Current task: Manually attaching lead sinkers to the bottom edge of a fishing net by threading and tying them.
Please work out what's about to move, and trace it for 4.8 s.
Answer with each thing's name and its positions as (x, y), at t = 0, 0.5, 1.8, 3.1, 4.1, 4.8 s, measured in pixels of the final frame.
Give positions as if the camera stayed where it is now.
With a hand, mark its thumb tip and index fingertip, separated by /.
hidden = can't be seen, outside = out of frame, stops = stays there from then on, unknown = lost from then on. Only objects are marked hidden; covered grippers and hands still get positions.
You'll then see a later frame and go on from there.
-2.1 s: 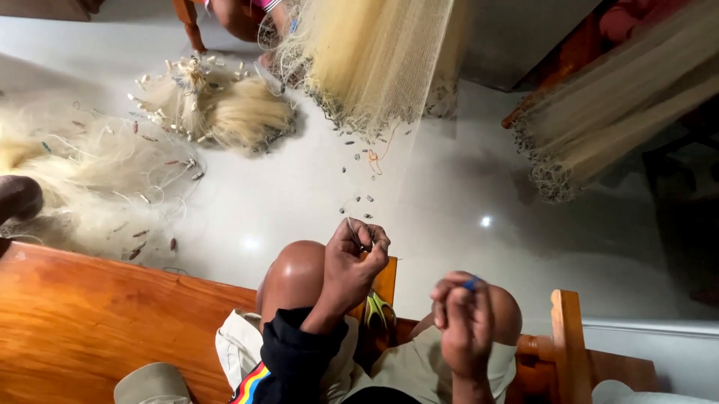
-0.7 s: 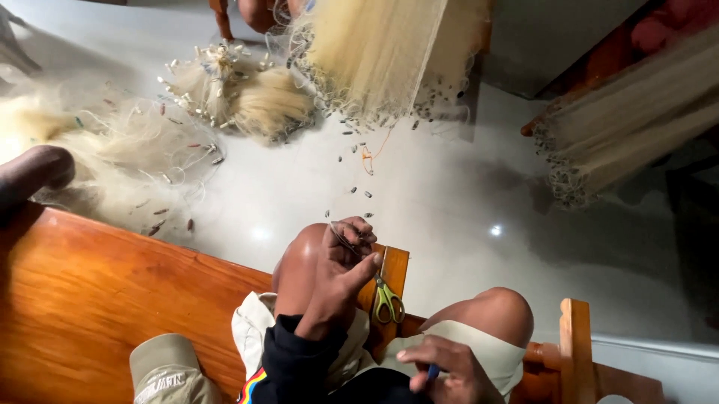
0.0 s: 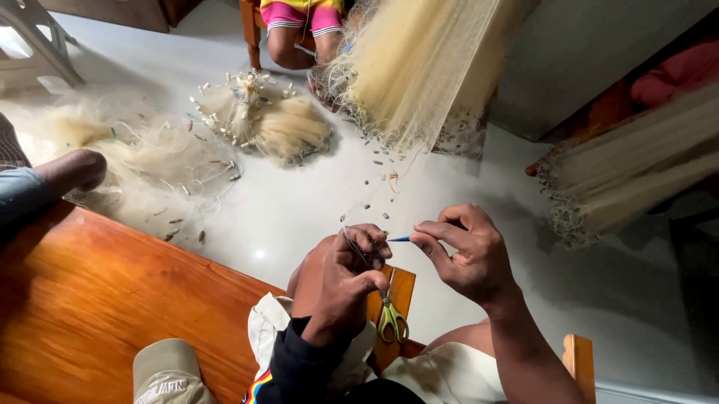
blue netting needle: (413, 238) (409, 255) (497, 297) (516, 357) (403, 254) (437, 365)
cream fishing net with lead sinkers: (410, 73) (425, 69) (397, 78) (418, 78) (398, 79) (398, 79)
left hand: (388, 281)/(367, 251) (362, 266)/(386, 257) (388, 273)/(400, 247) (391, 236)/(370, 242) (346, 240)/(377, 252) (343, 248)/(387, 254)
right hand: (416, 238)/(417, 227) (424, 258)/(429, 243) (492, 282)/(454, 310) (479, 347)/(463, 335) (408, 254)/(405, 251) (425, 342)/(424, 337)

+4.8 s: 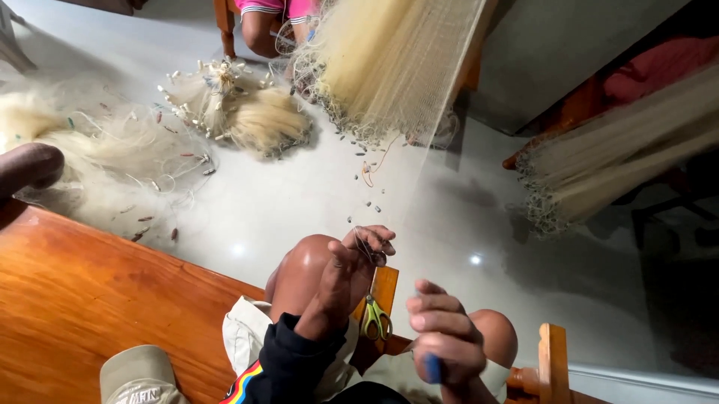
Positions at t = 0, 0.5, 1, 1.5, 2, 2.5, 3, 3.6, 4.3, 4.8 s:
blue netting needle: (433, 366) (454, 354) (536, 372) (519, 331) (448, 264) (411, 235) (413, 229) (461, 234) (429, 351) (427, 250)
cream fishing net with lead sinkers: (388, 70) (395, 76) (396, 74) (402, 67) (418, 58) (425, 66) (416, 63) (414, 53) stops
left hand: (332, 248)/(377, 252) (383, 261)/(370, 250) (386, 241)/(369, 243) (389, 232)/(391, 209) (351, 202)/(363, 216) (372, 215)/(382, 229) (375, 217)/(383, 231) (439, 252)/(437, 253) (404, 243)/(392, 235) (368, 231)/(386, 231)
right hand: (420, 342)/(419, 337) (432, 366)/(413, 351) (505, 370)/(483, 362) (493, 331)/(479, 318) (451, 274)/(434, 257) (417, 238)/(409, 233) (419, 234)/(410, 230) (451, 235)/(454, 224) (435, 337)/(405, 337) (429, 254)/(424, 251)

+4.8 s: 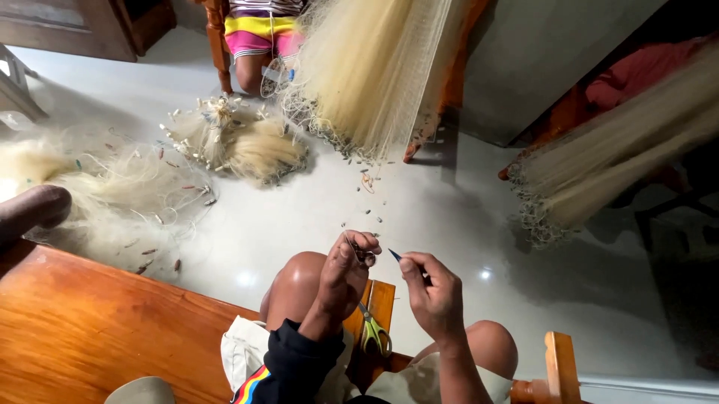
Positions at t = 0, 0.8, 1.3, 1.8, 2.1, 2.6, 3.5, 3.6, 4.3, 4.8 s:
blue netting needle: (402, 260) (392, 259) (394, 268) (397, 263) (406, 253) (458, 293) (359, 393) (355, 397) (485, 361) (414, 363)
cream fishing net with lead sinkers: (373, 79) (379, 90) (384, 97) (378, 94) (379, 91) (374, 93) (368, 109) (367, 110) (375, 96) (372, 81)
left hand: (344, 245)/(363, 245) (339, 238)/(367, 257) (349, 247)/(368, 259) (357, 244)/(375, 257) (375, 247)/(380, 257) (349, 253)/(352, 255) (339, 271)/(342, 276) (342, 274)/(343, 277) (353, 253)/(335, 259) (368, 257)/(349, 248)
right hand: (404, 264)/(401, 262) (394, 261)/(391, 263) (397, 267)/(395, 264) (403, 262)/(400, 263) (410, 257)/(408, 245) (446, 302)/(451, 279) (348, 388)/(339, 376) (344, 395)/(334, 380) (453, 357)/(435, 354) (407, 390)/(383, 353)

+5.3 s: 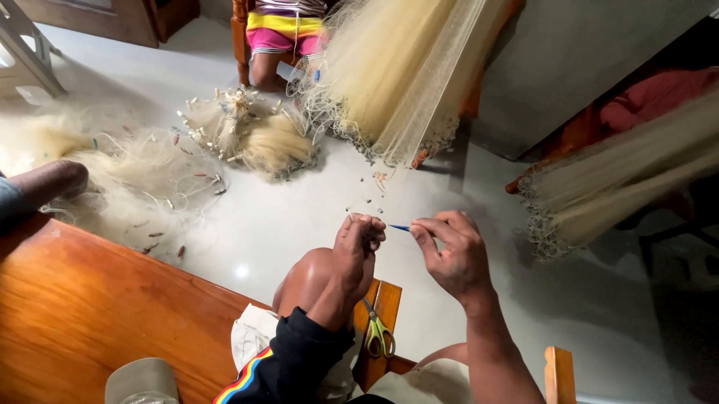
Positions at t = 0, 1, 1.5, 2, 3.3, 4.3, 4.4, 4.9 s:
blue netting needle: (407, 229) (432, 251) (486, 284) (443, 381) (402, 237) (418, 231) (417, 232) (388, 251)
cream fishing net with lead sinkers: (402, 79) (401, 86) (404, 87) (410, 89) (387, 92) (396, 88) stops
left hand: (369, 217)/(368, 224) (386, 234)/(389, 240) (382, 233)/(372, 242) (401, 238)/(379, 245) (371, 238)/(379, 246) (381, 236)/(384, 245) (382, 236)/(385, 245) (388, 236)/(389, 245)
right hand: (415, 228)/(414, 224) (421, 250)/(420, 242) (477, 305)/(480, 273) (424, 369)/(413, 365) (405, 230)/(415, 230) (415, 225)/(433, 224) (415, 226)/(431, 227) (391, 255)/(389, 240)

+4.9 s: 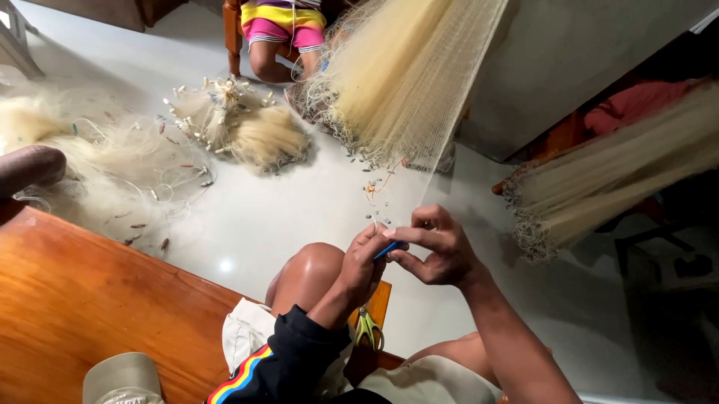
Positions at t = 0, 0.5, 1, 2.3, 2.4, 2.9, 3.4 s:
blue netting needle: (390, 248) (463, 281) (417, 353) (409, 264) (405, 267) (396, 259) (402, 268)
cream fishing net with lead sinkers: (404, 81) (408, 86) (439, 96) (468, 82) (464, 85) stops
left hand: (388, 233)/(388, 242) (383, 235)/(383, 246) (401, 249)/(378, 254) (401, 242)/(412, 245) (390, 236)/(400, 243) (378, 236)/(388, 242) (390, 245)/(403, 247)
right hand: (392, 252)/(391, 237) (457, 293)/(460, 286) (405, 353)/(392, 350) (437, 291)/(446, 261) (457, 293)/(455, 274) (388, 354)/(380, 324) (383, 341)/(384, 334)

